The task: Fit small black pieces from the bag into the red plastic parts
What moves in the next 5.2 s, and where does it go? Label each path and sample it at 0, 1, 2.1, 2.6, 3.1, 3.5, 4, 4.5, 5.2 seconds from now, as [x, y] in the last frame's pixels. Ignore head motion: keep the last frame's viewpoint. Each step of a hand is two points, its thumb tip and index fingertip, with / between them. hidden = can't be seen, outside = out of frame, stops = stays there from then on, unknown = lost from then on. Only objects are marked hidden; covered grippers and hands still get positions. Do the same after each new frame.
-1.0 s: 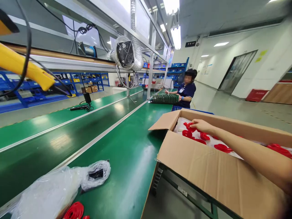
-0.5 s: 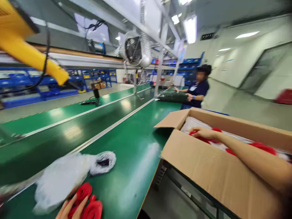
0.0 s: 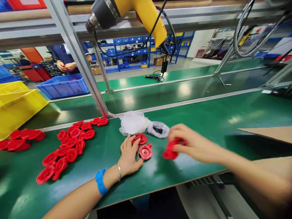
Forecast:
bunch of red plastic parts: [172, 150] [140, 147] hidden hidden hidden hidden hidden hidden hidden
left hand: [140, 160]/[140, 141] [139, 158]/[128, 136] [136, 133]/[135, 133] [135, 147]/[134, 148] [140, 154]/[138, 157] [140, 153]/[139, 157] [139, 152]/[138, 156] stops
right hand: [168, 151]/[166, 150] [138, 149]/[134, 147] [158, 130]/[157, 134] [153, 128]/[153, 130] [142, 149]/[138, 152] [142, 151]/[139, 153] [142, 151]/[139, 152] stops

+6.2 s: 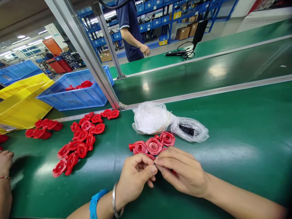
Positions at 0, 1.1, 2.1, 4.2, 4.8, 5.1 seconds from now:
left hand: [159, 167]/[153, 168] [156, 169]/[155, 173] [156, 170]/[154, 172] [158, 178]/[157, 172] [158, 165]/[155, 168] [158, 164]/[156, 169]
right hand: [162, 166]/[156, 165] [163, 166]/[158, 167] [165, 167]/[162, 173] unknown

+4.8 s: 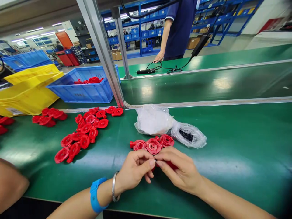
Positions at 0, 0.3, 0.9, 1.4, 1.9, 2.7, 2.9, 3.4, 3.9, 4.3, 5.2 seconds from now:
round red plastic part: [139, 145] [139, 145] [139, 145] [139, 148] [152, 152] [148, 146] [153, 155] [156, 159] [156, 154] [155, 154] [119, 127]
left hand: [158, 161]/[154, 165] [158, 161]/[154, 165] [159, 165]/[156, 171] [141, 151]/[145, 142] [147, 148]/[151, 140] [143, 143]/[149, 137] [149, 154]/[155, 144] [154, 160]/[158, 148] [151, 154]/[156, 148] [152, 156]/[155, 151] [121, 132]/[120, 125]
right hand: [161, 162]/[156, 159] [161, 161]/[158, 160] [163, 165]/[157, 165] [161, 157]/[157, 155] [166, 157]/[162, 156] [164, 151]/[160, 150] [163, 154]/[160, 153] [164, 157]/[159, 156] [168, 157]/[160, 150] [166, 163]/[158, 162] [170, 149]/[164, 143]

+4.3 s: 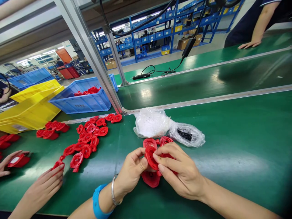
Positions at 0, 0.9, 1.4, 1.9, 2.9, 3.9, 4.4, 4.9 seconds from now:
round red plastic part: [152, 158] [117, 134] [114, 128] stops
left hand: [149, 159]/[153, 154] [120, 138]/[118, 131] [132, 140]/[133, 135] [148, 129]/[148, 129] [151, 150]/[147, 146] [158, 169]/[153, 167] [157, 170]/[153, 167] [155, 167]/[152, 165]
right hand: [163, 165]/[155, 164] [166, 150]/[160, 145] [176, 132]/[174, 132] [182, 133]/[179, 135] [181, 127]/[177, 128] [157, 167]/[155, 167] [157, 168]/[154, 167] [157, 169]/[152, 166]

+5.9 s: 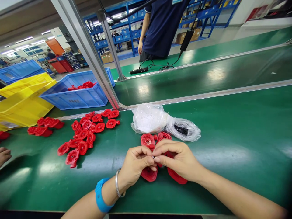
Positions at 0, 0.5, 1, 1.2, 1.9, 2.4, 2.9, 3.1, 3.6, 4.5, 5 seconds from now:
left hand: [155, 159]/[152, 159] [156, 159]/[154, 160] [155, 160]/[155, 161] [155, 160]/[154, 161] [155, 158]/[153, 161] [156, 160]/[154, 162] [157, 163]/[155, 164] [157, 162]/[155, 163] [155, 159]/[154, 163] [148, 144]/[147, 136] [146, 143]/[145, 138]
right hand: [155, 157]/[153, 156] [155, 160]/[155, 159] [155, 162]/[156, 160] [157, 160]/[155, 161] [160, 161]/[154, 160] [160, 162]/[156, 162] [160, 162]/[157, 164] [160, 163]/[156, 163] [159, 158]/[157, 158] [159, 144]/[157, 146] [157, 147]/[152, 148]

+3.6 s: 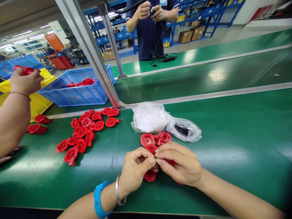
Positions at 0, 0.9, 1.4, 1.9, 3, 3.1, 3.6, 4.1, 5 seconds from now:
round red plastic part: [147, 140] [149, 141] [149, 145] [152, 147] [154, 151] [155, 152] [136, 142] [122, 140] [103, 137]
left hand: [156, 159]/[154, 163] [148, 143]/[148, 136] [147, 143]/[146, 137] [151, 148]/[148, 141] [151, 154]/[150, 145] [151, 155]/[151, 146] [134, 138]/[134, 137] [121, 127]/[119, 123] [145, 130]/[144, 128]
right hand: [160, 158]/[158, 159] [160, 144]/[158, 146] [157, 147]/[153, 148] [158, 147]/[154, 148] [155, 151]/[152, 143] [155, 152]/[152, 143] [159, 143]/[156, 131] [180, 126]/[179, 130] [178, 126]/[179, 129]

